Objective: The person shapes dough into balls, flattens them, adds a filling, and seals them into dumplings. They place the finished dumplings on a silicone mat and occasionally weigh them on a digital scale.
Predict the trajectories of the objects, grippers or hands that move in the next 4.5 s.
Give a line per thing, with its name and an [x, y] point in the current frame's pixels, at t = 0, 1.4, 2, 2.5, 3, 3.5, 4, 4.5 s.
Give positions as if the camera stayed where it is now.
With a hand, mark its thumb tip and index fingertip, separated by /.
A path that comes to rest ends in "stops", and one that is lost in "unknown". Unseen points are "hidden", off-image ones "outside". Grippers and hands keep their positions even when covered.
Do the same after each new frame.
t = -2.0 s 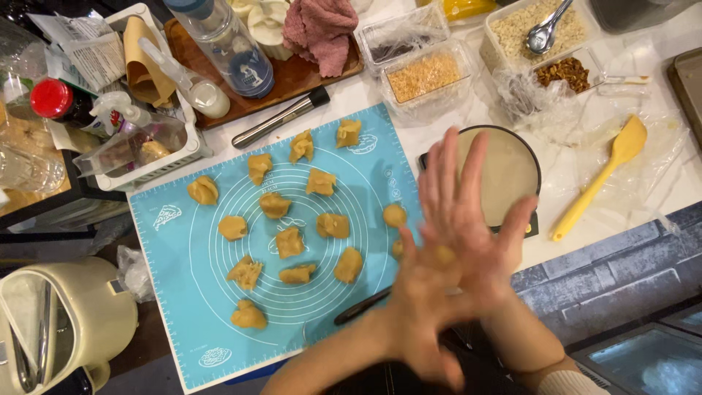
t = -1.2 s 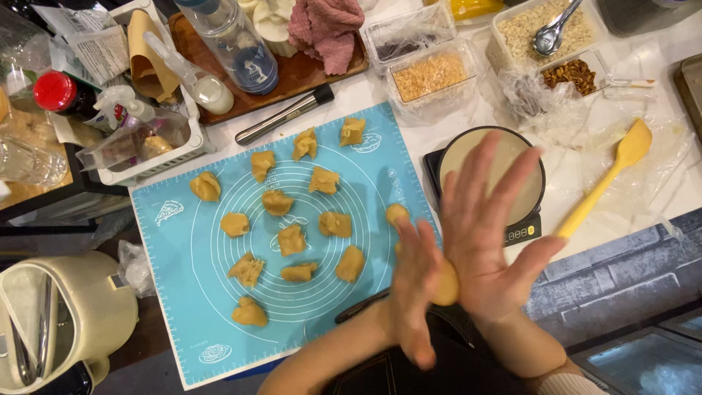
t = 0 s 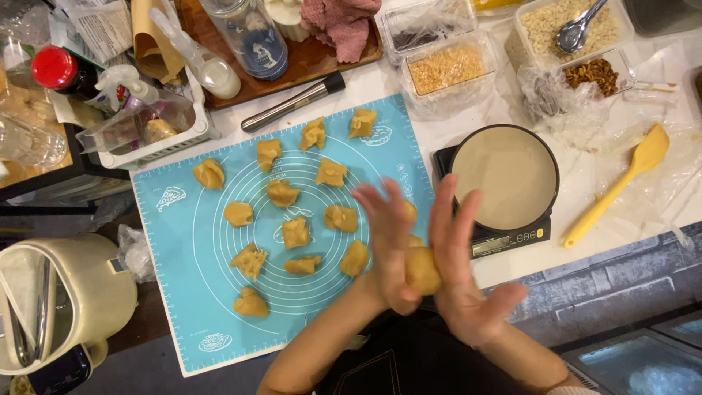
smooth dough ball: [422, 270] [417, 264] [379, 169] [392, 183] stops
yellow dough piece: [363, 122] [363, 122] [363, 122] [363, 122] [382, 131] hidden hidden hidden
left hand: [417, 308]/[404, 217] [436, 333]/[440, 244] [367, 140]/[392, 135] [374, 122]/[368, 99] [394, 144]/[377, 104] [485, 308]/[511, 222] outside/[583, 313] [541, 369]/[593, 321]
right hand: [532, 275]/[461, 172] [524, 269]/[474, 156] [555, 204]/[546, 149] [573, 217]/[578, 173] [565, 210]/[566, 171] [453, 208]/[401, 190] [488, 218]/[412, 192] [516, 232]/[425, 177]

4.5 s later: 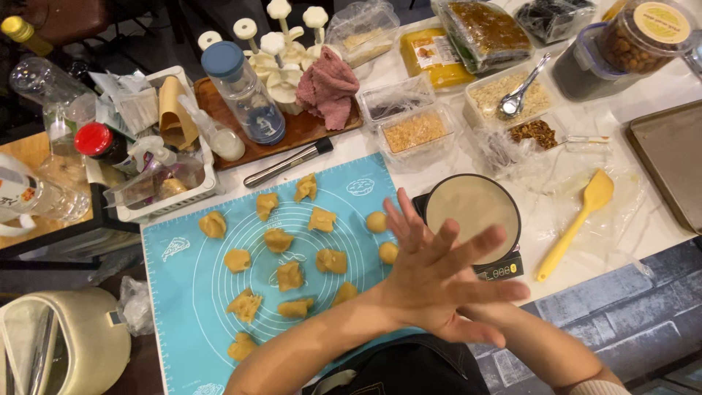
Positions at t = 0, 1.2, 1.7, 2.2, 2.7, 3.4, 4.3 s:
yellow dough piece: hidden hidden hidden [426, 281] [480, 263] [544, 241] [608, 173]
left hand: [504, 345]/[528, 289] [489, 357]/[508, 272] [467, 346]/[485, 265] [442, 337]/[453, 279] [491, 264]/[460, 193] [538, 241]/[537, 184] [508, 132]/[514, 128]
right hand: [468, 233]/[398, 204] [454, 204]/[377, 197] [457, 218]/[390, 188] [453, 206]/[382, 195] [459, 243]/[391, 216] [583, 220]/[545, 167] [633, 133]/[579, 125]

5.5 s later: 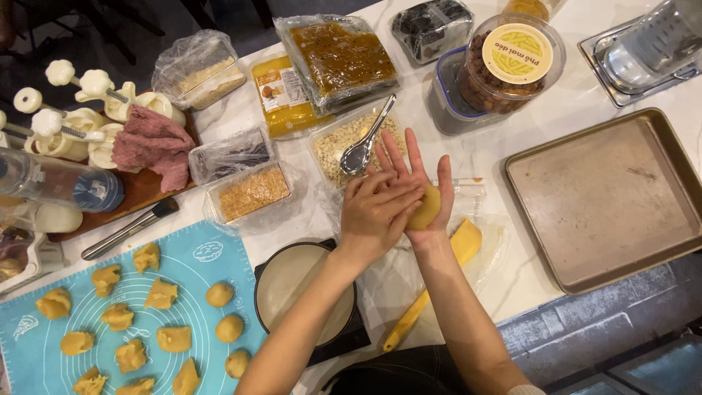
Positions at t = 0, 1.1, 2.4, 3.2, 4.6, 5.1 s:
yellow dough piece: [423, 206] [425, 204] [427, 211] [418, 254] stops
left hand: [416, 205]/[420, 191] [435, 240]/[419, 190] [435, 246]/[416, 192] [465, 229]/[469, 160] [423, 228]/[421, 157] [459, 298]/[478, 223]
right hand: [450, 154]/[407, 128] [463, 150]/[413, 119] [469, 157]/[417, 121] [445, 177]/[387, 148] [413, 186]/[353, 202] [411, 188]/[341, 198]

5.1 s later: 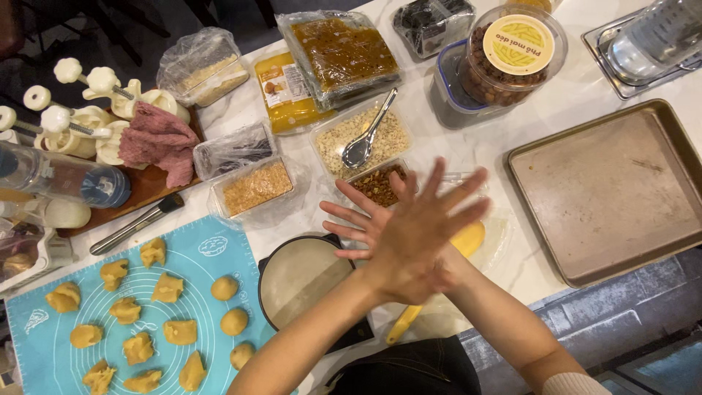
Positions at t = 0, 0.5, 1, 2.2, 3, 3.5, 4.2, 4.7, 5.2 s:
yellow dough piece: [420, 245] [421, 235] hidden [416, 261] hidden hidden outside outside outside
left hand: [462, 282]/[481, 207] [439, 288]/[435, 209] [466, 239]/[466, 171] [399, 212]/[384, 140] [463, 320]/[467, 232] [364, 313]/[334, 244] outside/[134, 387] outside/[208, 358] outside
right hand: [415, 177]/[346, 187] [426, 172]/[366, 161] [421, 188]/[367, 164] [452, 195]/[379, 179] [424, 205]/[380, 181] [395, 244]/[332, 237] [269, 335]/[234, 286] [227, 374]/[203, 334] [188, 374]/[167, 306]

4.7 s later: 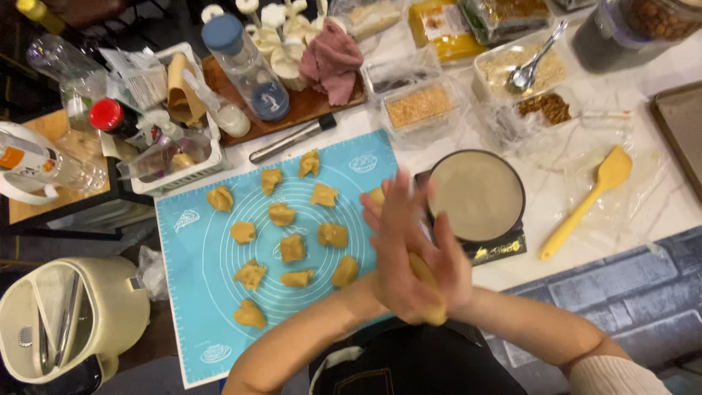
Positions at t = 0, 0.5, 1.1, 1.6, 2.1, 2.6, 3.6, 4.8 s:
yellow dough piece: [428, 290] [418, 282] [411, 267] [407, 259] [402, 251] [393, 247] [376, 239] [414, 236]
left hand: [462, 252]/[443, 186] [426, 322]/[442, 237] [345, 257]/[326, 181] [439, 311]/[409, 198] [419, 356]/[357, 258] [438, 244]/[406, 166] [384, 197]/[371, 147] [321, 206]/[323, 131]
right hand: [450, 211]/[385, 202] [439, 189]/[372, 158] [490, 181]/[412, 130] [422, 281]/[404, 175] [514, 218]/[472, 140] [460, 252]/[400, 165] [405, 175]/[369, 143] [476, 180]/[394, 149]

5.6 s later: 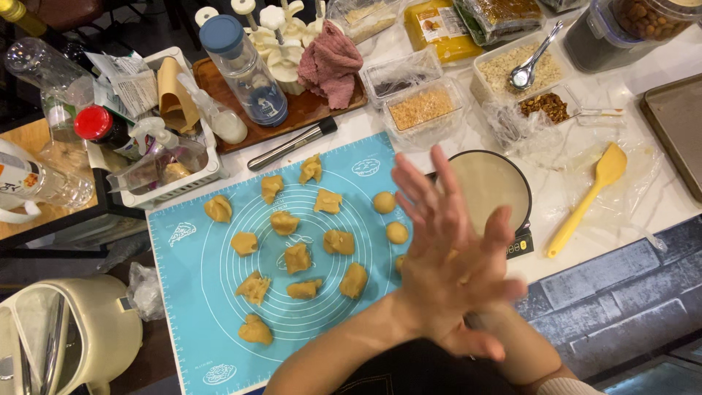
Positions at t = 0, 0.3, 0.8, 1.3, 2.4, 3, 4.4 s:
yellow dough piece: [450, 254] [453, 258] [447, 260] [440, 263] hidden [445, 262] [416, 256]
left hand: [499, 359]/[529, 286] [352, 265]/[395, 190] [488, 334]/[506, 269] [443, 303]/[435, 197] [505, 326]/[513, 235] [487, 282]/[488, 203] [386, 253]/[354, 173]
right hand: [509, 211]/[429, 151] [507, 184]/[417, 155] [456, 221]/[408, 170] [506, 206]/[422, 161] [497, 207]/[455, 161] [495, 212]/[421, 174] [499, 280]/[440, 192]

